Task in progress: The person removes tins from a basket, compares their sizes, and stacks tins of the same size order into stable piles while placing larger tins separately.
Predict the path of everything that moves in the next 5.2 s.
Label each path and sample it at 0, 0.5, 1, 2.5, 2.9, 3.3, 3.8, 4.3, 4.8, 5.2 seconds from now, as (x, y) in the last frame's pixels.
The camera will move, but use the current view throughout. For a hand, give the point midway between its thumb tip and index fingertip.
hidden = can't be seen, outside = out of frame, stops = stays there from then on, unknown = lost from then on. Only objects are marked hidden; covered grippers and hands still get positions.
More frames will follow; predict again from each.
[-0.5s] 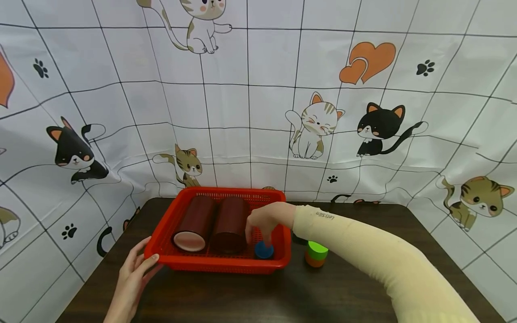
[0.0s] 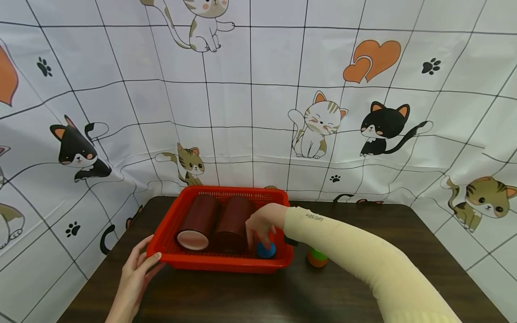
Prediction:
small tin with blue lid: (267, 251) (266, 251) (264, 249) (261, 240) (260, 234) (261, 231) (262, 225) (269, 218) (279, 217) (291, 218)
right hand: (256, 249) (259, 254) (256, 253) (257, 245) (257, 239) (257, 234) (257, 225) (263, 218) (274, 217) (285, 219)

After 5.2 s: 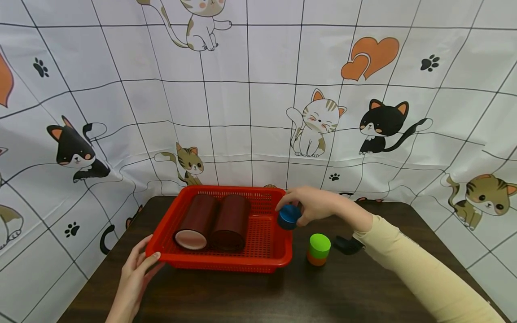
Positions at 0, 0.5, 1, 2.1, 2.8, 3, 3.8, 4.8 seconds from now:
small tin with blue lid: (289, 217) (304, 220) (314, 226) (321, 234) stops
right hand: (284, 218) (299, 220) (308, 227) (317, 235) stops

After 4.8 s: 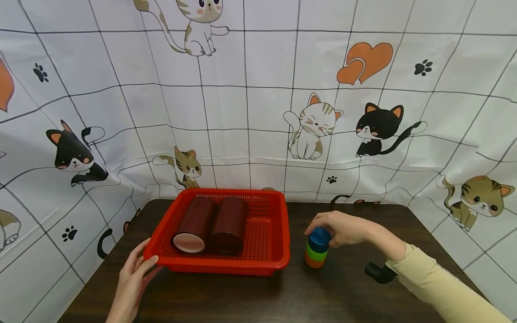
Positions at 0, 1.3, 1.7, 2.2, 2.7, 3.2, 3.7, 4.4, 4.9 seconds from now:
right hand: (315, 239) (311, 240) (308, 238) (298, 228) (274, 214) (243, 213) (226, 222) (223, 236) (222, 242)

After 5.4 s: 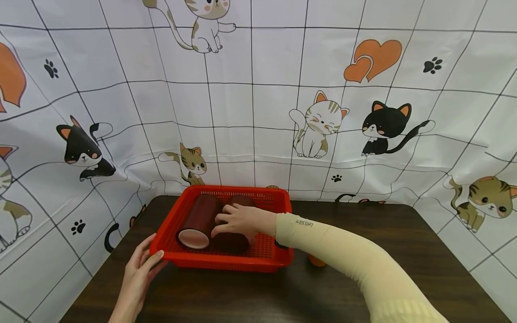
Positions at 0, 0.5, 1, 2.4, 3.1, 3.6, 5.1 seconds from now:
large maroon cylindrical tin: (234, 224) (235, 225) (236, 225) (240, 222) (243, 219) (248, 215) (271, 197)
right hand: (228, 241) (229, 239) (227, 239) (234, 221) (238, 218) (243, 210) (271, 184)

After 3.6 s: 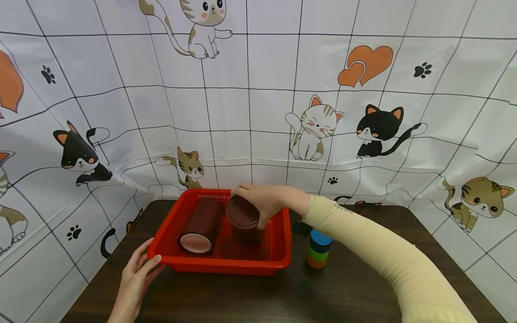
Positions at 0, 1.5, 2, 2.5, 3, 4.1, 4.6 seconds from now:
large maroon cylindrical tin: (246, 218) (268, 200) (294, 190) (332, 190) (356, 201) (366, 225) (367, 230)
right hand: (240, 213) (268, 186) (294, 176) (331, 178) (355, 189) (366, 212) (367, 217)

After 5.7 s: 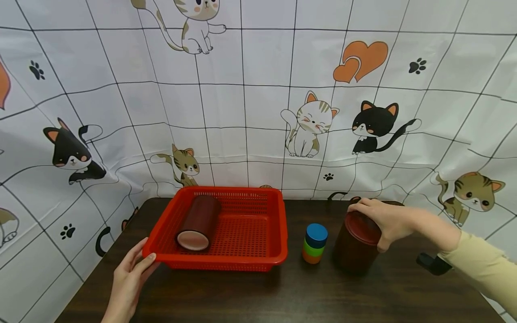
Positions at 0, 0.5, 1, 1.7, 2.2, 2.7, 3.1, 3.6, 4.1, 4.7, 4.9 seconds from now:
right hand: (358, 229) (358, 230) (356, 231) (355, 229) (355, 229) (356, 229) (356, 229) (356, 229) (357, 229) (340, 206) (322, 197)

